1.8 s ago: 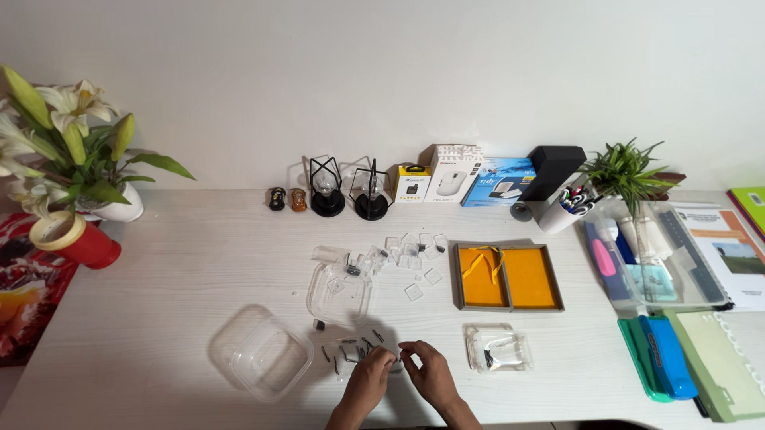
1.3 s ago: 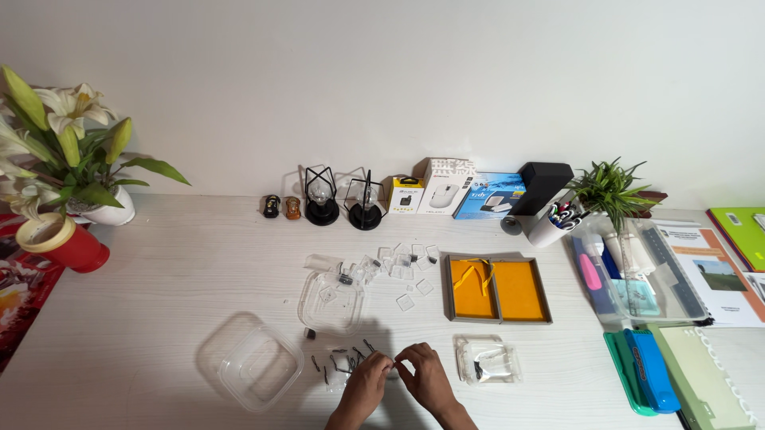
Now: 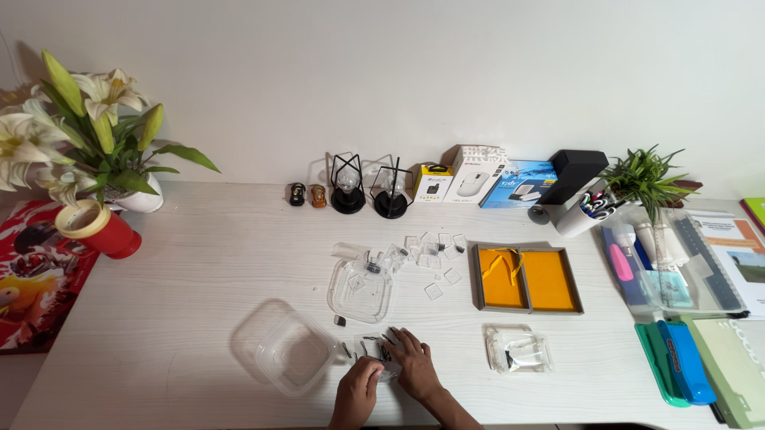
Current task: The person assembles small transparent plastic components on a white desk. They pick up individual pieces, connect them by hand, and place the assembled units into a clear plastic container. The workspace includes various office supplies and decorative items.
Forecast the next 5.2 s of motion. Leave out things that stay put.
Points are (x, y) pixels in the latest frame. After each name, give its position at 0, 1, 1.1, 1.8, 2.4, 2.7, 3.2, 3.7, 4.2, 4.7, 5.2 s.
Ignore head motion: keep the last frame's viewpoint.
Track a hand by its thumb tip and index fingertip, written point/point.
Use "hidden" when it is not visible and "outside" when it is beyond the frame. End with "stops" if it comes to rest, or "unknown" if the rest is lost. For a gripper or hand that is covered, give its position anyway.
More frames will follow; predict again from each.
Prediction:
small clear plastic bag: (385, 371) (390, 370) (394, 368) (407, 360) (409, 358) (409, 355) (410, 367) (425, 373) (431, 370) stops
black hairpin: hidden (394, 339) (396, 337) (405, 342) (409, 338) (415, 331) (415, 357) (428, 367) (435, 365) stops
left hand: (379, 370)/(378, 368) (383, 369)/(381, 367) (385, 369)/(384, 367) (398, 363)/(397, 362) (400, 357)/(399, 355) (400, 356)/(400, 356) (403, 367)/(407, 365) (414, 371)/(419, 369) (421, 371)/(423, 368) stops
right hand: (407, 368)/(385, 340) (399, 351)/(396, 345) (402, 349)/(398, 343) (411, 347)/(408, 342) (414, 341)/(415, 337) (422, 336)/(419, 334) (424, 360)/(418, 354) (437, 370)/(434, 366) (445, 368)/(445, 364) (442, 368)/(441, 365) (435, 366)/(439, 360)

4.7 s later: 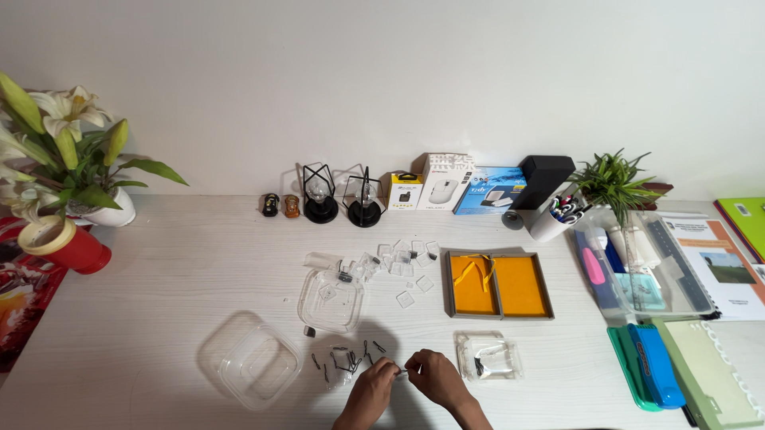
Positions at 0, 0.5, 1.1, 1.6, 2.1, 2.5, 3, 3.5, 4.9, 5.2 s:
small clear plastic bag: (400, 375) (400, 372) (389, 370) (367, 368) (365, 375) (366, 379) (371, 375) (377, 376) (412, 374) (416, 371)
black hairpin: (379, 348) (379, 348) (379, 348) (379, 348) (379, 348) (369, 351) (373, 348) hidden (417, 345) (421, 360)
left hand: (393, 376)/(396, 374) (394, 378)/(397, 375) (381, 375)/(382, 372) (357, 372)/(357, 369) (355, 377)/(354, 374) (358, 379)/(358, 379) (359, 378)/(361, 378) (369, 379)/(368, 377) (405, 376)/(403, 374) (409, 376)/(409, 374)
right hand: (411, 372)/(411, 370) (404, 371)/(409, 364) (394, 363)/(392, 360) (381, 364)/(385, 346) (374, 360)/(378, 343) (378, 356)/(379, 354) (375, 358)/(378, 345) (381, 350)/(383, 348) (414, 347)/(408, 342) (417, 358)/(413, 354)

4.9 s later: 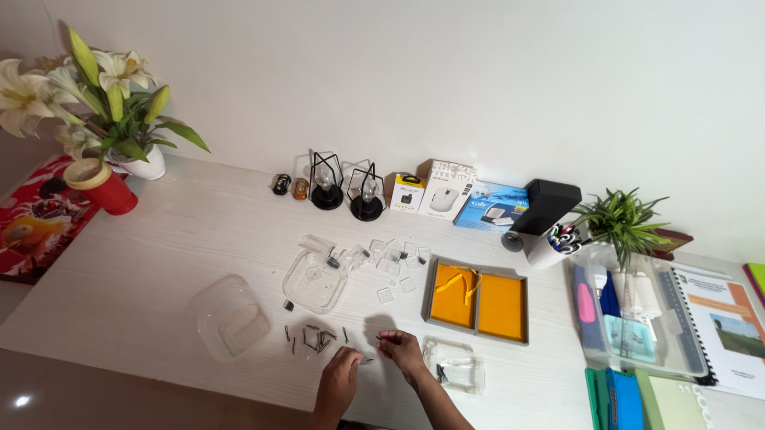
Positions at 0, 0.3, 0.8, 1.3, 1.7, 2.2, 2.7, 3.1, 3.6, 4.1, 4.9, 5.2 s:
small clear plastic bag: (366, 361) (372, 361) (376, 363) (378, 362) (377, 358) (360, 354) (330, 357) (325, 357) (328, 357) (342, 358) (359, 347) (364, 353)
black hairpin: (382, 338) (377, 350) (381, 358) (379, 358) hidden hidden hidden hidden hidden hidden hidden hidden
black hairpin: (345, 334) (345, 334) (345, 334) (345, 334) (345, 334) (345, 334) (345, 334) hidden hidden hidden (373, 342) (373, 346)
left hand: (358, 361)/(358, 359) (364, 363)/(366, 362) (365, 368)/(373, 361) (371, 367)/(377, 362) (368, 364)/(372, 358) (352, 357)/(355, 353) (323, 359)/(322, 356) (318, 360)/(319, 357) (319, 359)/(320, 356) (333, 361)/(333, 359) (353, 346)/(353, 345) (359, 347)/(362, 347)
right hand: (382, 341)/(379, 336) (378, 349)/(376, 345) (383, 362)/(382, 352) (385, 358)/(383, 355) (380, 357)/(381, 352) (372, 343)/(373, 337) (359, 353)/(364, 341) (340, 353)/(351, 330) (350, 344)/(347, 338) (361, 341)/(363, 340) (378, 339)/(373, 338) (375, 345)/(375, 338)

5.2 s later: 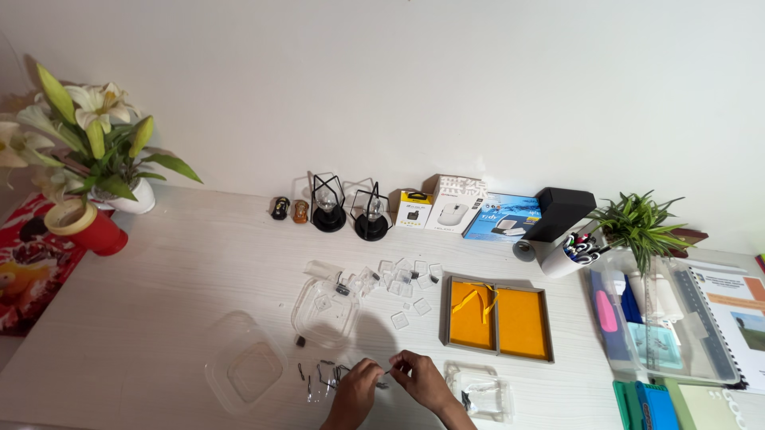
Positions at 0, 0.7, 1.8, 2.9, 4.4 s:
right hand: (393, 372)/(393, 364) (394, 365)/(394, 361) (395, 370)/(393, 365) (402, 364)/(401, 360) (397, 381)/(398, 381)

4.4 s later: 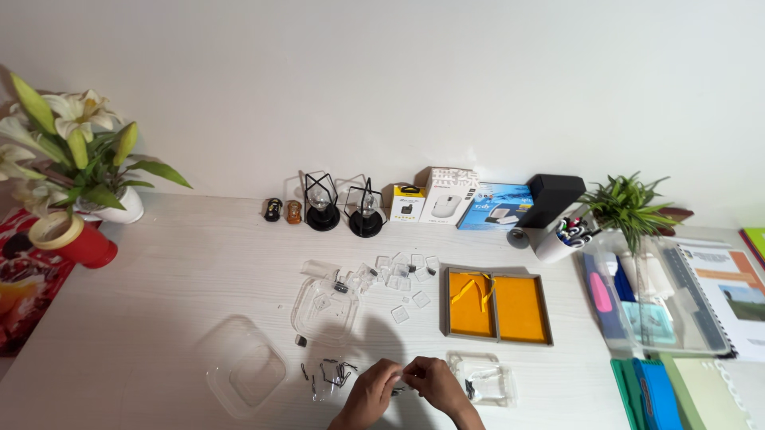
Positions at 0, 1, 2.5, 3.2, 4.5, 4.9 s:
small clear plastic bag: (399, 383) (352, 398) (360, 353) (357, 356) (446, 369) (471, 368)
left hand: (398, 377)/(399, 367) (362, 407)/(346, 370) (351, 338)/(352, 333) (344, 346)/(351, 340) (444, 382)/(437, 361) (453, 390)/(451, 370)
right hand: (406, 377)/(407, 377) (367, 378)/(381, 355) (362, 370)/(363, 361) (376, 353)/(374, 350) (452, 386)/(465, 366) (474, 385)/(497, 370)

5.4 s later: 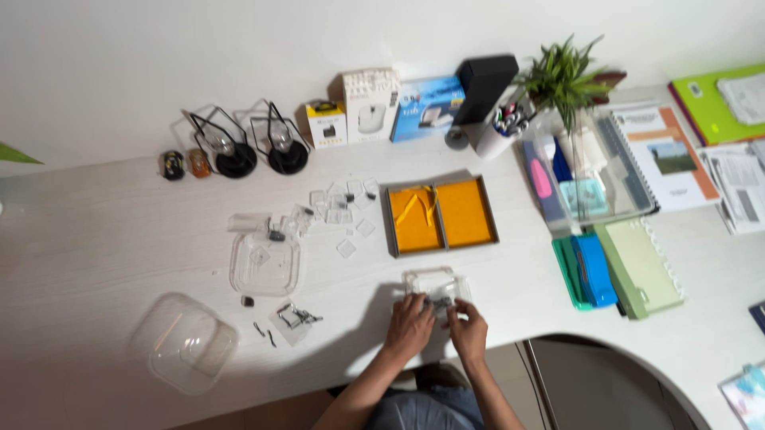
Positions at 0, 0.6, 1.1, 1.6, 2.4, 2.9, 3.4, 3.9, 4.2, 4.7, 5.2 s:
clear plastic bag with black hairpins: (293, 320) (293, 320) (293, 320) (293, 320) (293, 320) (293, 320) (293, 320) (315, 313) stops
left hand: (433, 320)/(430, 306) (443, 326)/(430, 317) (447, 330)/(436, 314) (442, 330)/(434, 307) (359, 335)/(351, 319) (334, 339)/(330, 320) (333, 332)/(314, 321) (328, 331)/(316, 320) (327, 332)/(319, 319) (320, 317)/(298, 305) (323, 309)/(326, 311)
right hand: (450, 308)/(455, 302) (450, 308)/(454, 297) (449, 306)/(457, 293) (443, 305)/(450, 294) (365, 325)/(366, 314) (352, 327)/(349, 311) (350, 318)/(344, 305) (342, 315)/(341, 301) (334, 322)/(336, 306) (344, 309)/(344, 299) (341, 303)/(344, 287)

